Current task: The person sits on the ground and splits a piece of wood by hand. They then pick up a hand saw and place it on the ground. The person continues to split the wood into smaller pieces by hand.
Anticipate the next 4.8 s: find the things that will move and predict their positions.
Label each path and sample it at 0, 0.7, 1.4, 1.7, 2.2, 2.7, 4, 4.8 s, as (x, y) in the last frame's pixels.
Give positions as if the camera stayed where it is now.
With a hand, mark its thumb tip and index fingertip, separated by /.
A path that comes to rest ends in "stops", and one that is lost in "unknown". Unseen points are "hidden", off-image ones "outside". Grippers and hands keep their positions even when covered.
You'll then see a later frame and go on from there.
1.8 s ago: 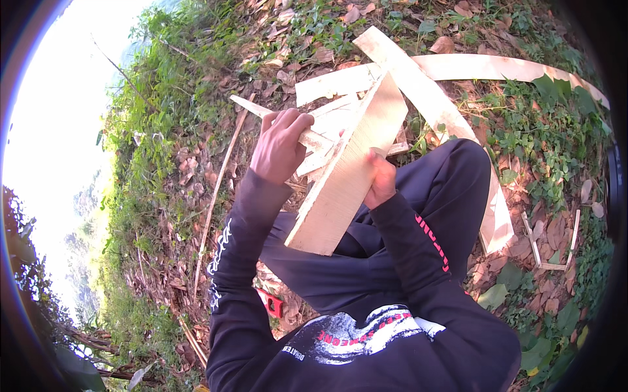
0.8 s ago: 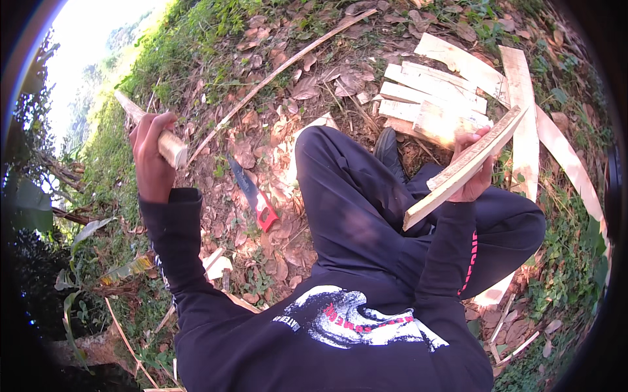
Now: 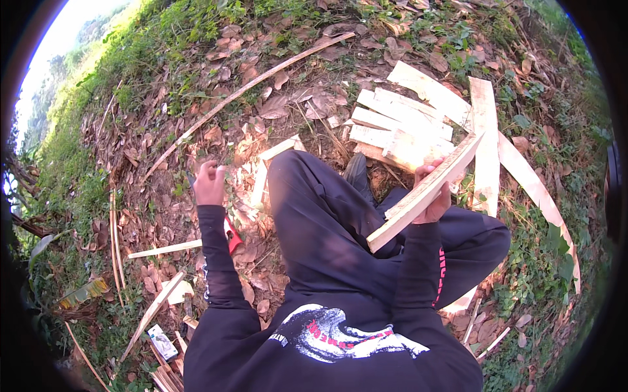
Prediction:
wide pale wooden plank: (428, 192) (437, 180) (424, 133) (424, 134) (424, 136) (421, 134) (418, 145) (421, 149)
left hand: (220, 168)/(214, 163) (423, 197)/(418, 180) (428, 162)/(421, 141) (424, 153)/(423, 150) (425, 154)/(419, 147) (427, 156)/(418, 152) (414, 145)/(421, 131) (415, 149)/(423, 131)
right hand: (446, 185)/(445, 157) (450, 176)/(437, 156) (427, 139)/(431, 132) (430, 139)/(429, 135) (431, 137)/(429, 135) (425, 143)/(431, 137) (428, 153)/(431, 135) (429, 157)/(436, 134)

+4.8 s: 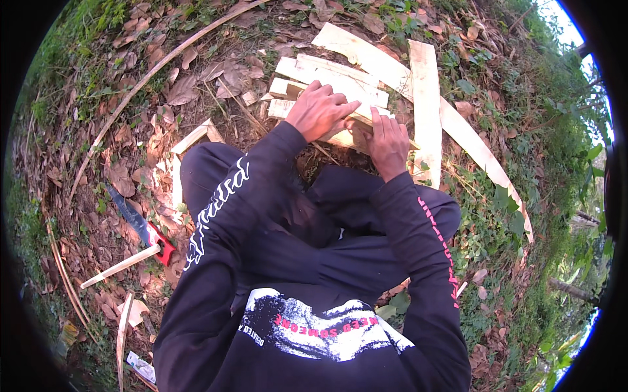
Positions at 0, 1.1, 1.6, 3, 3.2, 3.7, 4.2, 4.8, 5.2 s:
right hand: (365, 131)/(374, 106) (365, 131)/(376, 111) (365, 132)/(371, 113) (367, 128)/(371, 109) (366, 128)/(370, 109) (366, 127)/(373, 109) (365, 127)/(374, 115) (363, 132)/(374, 122) (363, 132)/(375, 121)

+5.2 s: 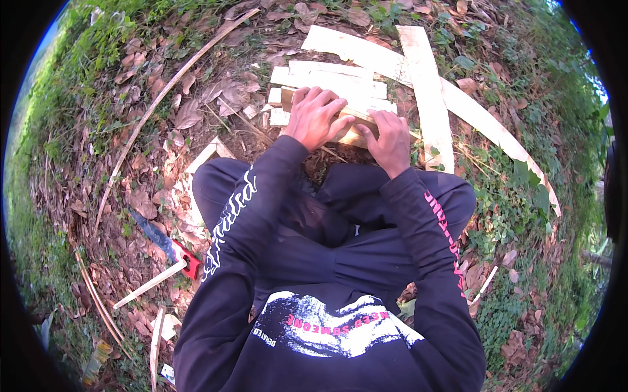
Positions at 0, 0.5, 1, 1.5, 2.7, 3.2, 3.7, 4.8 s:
wide pale wooden plank: (353, 116) (352, 115) (348, 132) (340, 129) (337, 129) (336, 127) (337, 126) (341, 124)
left hand: (352, 119)/(343, 104) (352, 119)/(343, 105) (348, 123)/(338, 109) (339, 112)/(326, 105) (332, 118)/(325, 105) (325, 133)/(324, 101) (333, 131)/(328, 107) (328, 99)/(316, 87)
right hand: (361, 126)/(371, 113) (364, 123)/(371, 113) (362, 131)/(367, 120) (355, 120)/(354, 106) (355, 115)/(354, 104) (355, 113)/(353, 102) (356, 112)/(355, 102) (362, 112)/(360, 101)

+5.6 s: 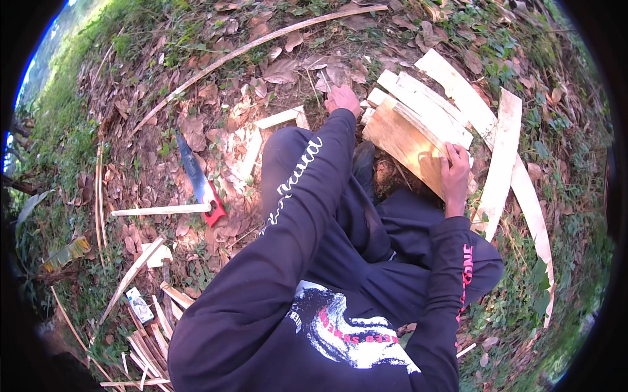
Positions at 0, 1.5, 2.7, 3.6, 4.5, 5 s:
wide pale wooden plank: (412, 143) (413, 147) (416, 152) (412, 157) (445, 134) (443, 135)
small wooden block: hidden (388, 108) (391, 136) (373, 120) (405, 116) (431, 141)
left hand: (347, 94)/(342, 91) (389, 108)/(390, 100) (392, 136)/(392, 128) (375, 122)/(370, 114) (423, 127)/(419, 112) (440, 142)/(435, 131)
right hand: (443, 157)/(447, 142) (440, 151)/(444, 139) (438, 158)/(442, 150) (426, 174)/(436, 166) (452, 153)/(460, 143) (448, 157)/(456, 146)

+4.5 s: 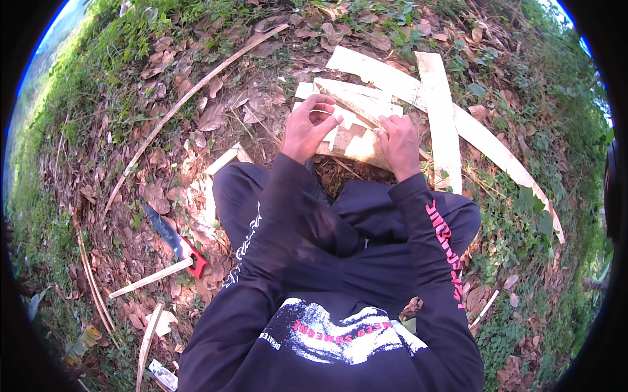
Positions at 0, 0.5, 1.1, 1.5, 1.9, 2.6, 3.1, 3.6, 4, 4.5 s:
wide pale wooden plank: (365, 117) (365, 118) (375, 112) (386, 122) (385, 129) stops
small wooden block: (331, 117) (364, 129) (238, 40) (174, 84) (174, 84) (174, 84) (174, 84) (174, 84) (174, 84) hidden
left hand: (338, 119)/(331, 108) (363, 125)/(356, 118) (235, 80)/(228, 81) (281, 108)/(277, 104) (286, 128)/(288, 123) (286, 131)/(285, 132) (286, 125)/(283, 124) (291, 100)/(293, 100) (288, 100)/(290, 100) (289, 101)/(287, 100)
right hand: (378, 131)/(382, 118) (377, 135)/(380, 122) (391, 132)/(398, 121) (405, 145)/(413, 137) (402, 148)/(409, 141) (401, 150)/(409, 142) (406, 145)/(414, 138) stops

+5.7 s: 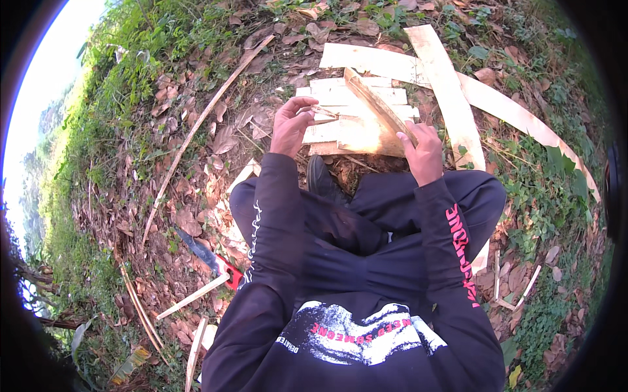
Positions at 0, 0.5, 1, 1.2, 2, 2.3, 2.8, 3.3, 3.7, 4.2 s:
wide pale wooden plank: (383, 112) (388, 117) (459, 95) (474, 110) (348, 140) (353, 128) (359, 128) stops
left hand: (313, 114)/(312, 101) (279, 121)/(279, 117) (300, 126)/(298, 121) (301, 124)/(301, 120) (333, 140)/(337, 123) (346, 127)/(346, 110) (354, 133)/(352, 116) stops
right hand: (403, 135)/(408, 122) (395, 133)/(399, 127) (472, 112)/(476, 100) (489, 120)/(486, 109) (351, 149)/(341, 136) (366, 131)/(352, 121) (371, 137)/(371, 120) (372, 136)/(372, 119) stops

